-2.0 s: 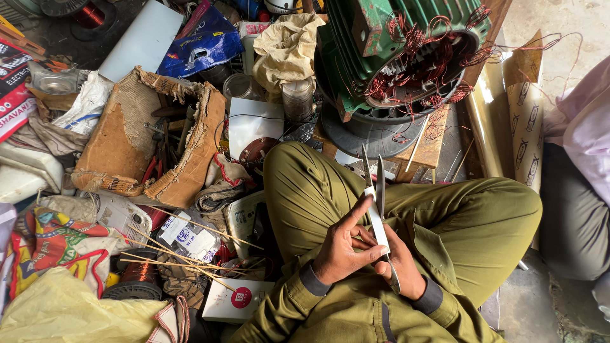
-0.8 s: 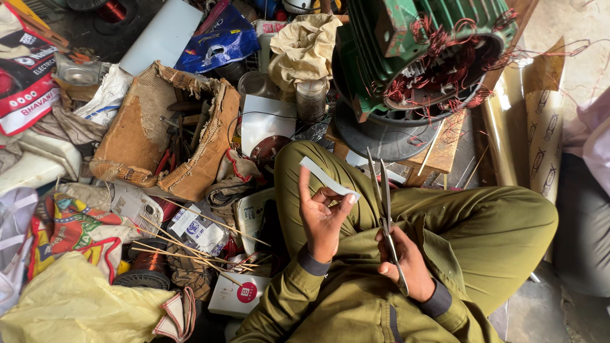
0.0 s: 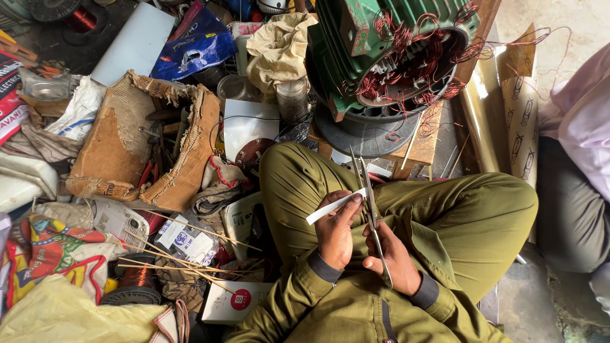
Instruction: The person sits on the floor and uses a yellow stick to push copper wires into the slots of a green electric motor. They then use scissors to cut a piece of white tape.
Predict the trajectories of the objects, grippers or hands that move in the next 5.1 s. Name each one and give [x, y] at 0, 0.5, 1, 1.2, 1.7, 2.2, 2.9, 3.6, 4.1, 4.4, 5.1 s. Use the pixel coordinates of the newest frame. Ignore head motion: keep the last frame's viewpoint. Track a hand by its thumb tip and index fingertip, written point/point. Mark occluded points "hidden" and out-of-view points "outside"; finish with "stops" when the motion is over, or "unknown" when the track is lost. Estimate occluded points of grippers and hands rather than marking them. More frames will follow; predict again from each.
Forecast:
right hand: [365, 266]/[365, 236] [362, 266]/[366, 237] [358, 269]/[369, 237] [360, 269]/[369, 239] [366, 269]/[367, 235] [369, 269]/[364, 236] [370, 269]/[365, 236] [352, 269]/[371, 231] [351, 268]/[375, 224] [352, 269]/[376, 223] [355, 269]/[373, 227]

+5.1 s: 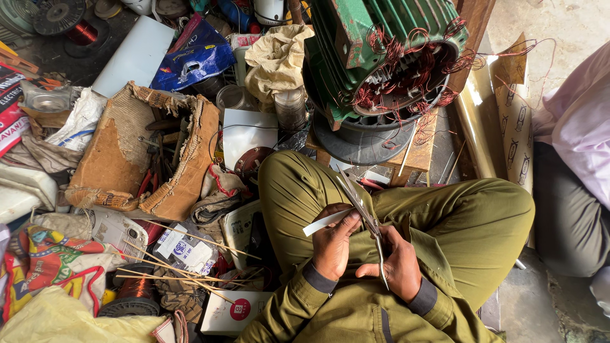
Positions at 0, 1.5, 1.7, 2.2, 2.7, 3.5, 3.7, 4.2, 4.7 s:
white tape strip: [328, 221] hidden [328, 212] [327, 206] hidden hidden hidden hidden hidden
left hand: [352, 215]/[349, 208] [336, 209]/[336, 187] [331, 209]/[319, 188] [331, 214]/[336, 212] [353, 218]/[354, 214] [356, 219]/[357, 215] [355, 222]/[354, 218] stops
right hand: [356, 277]/[373, 234] [355, 271]/[378, 240] [354, 274]/[376, 238] [351, 273]/[382, 229] [351, 273]/[381, 230] [355, 271]/[383, 230] [371, 270]/[396, 223] stops

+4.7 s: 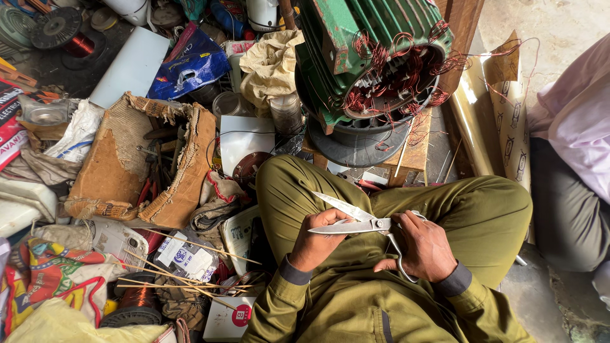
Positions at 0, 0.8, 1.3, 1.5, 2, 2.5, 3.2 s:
metal scissors: [377, 224] [390, 217] [568, 194] [540, 215] [532, 234] [520, 263] [520, 263]
white tape strip: hidden [332, 220] [342, 218] [346, 217] [355, 222] [364, 225] [379, 233]
left hand: [351, 227]/[350, 222] [347, 214]/[348, 209] [331, 203]/[345, 204] [358, 216]/[362, 210] [352, 216]/[347, 210] [365, 224]/[362, 222] [375, 238]/[371, 221]
right hand: [375, 272]/[394, 219] [385, 262]/[404, 216] [537, 213]/[567, 220] [535, 228]/[551, 227] [498, 247]/[515, 242] [564, 221]/[587, 196] [387, 240]/[386, 232]

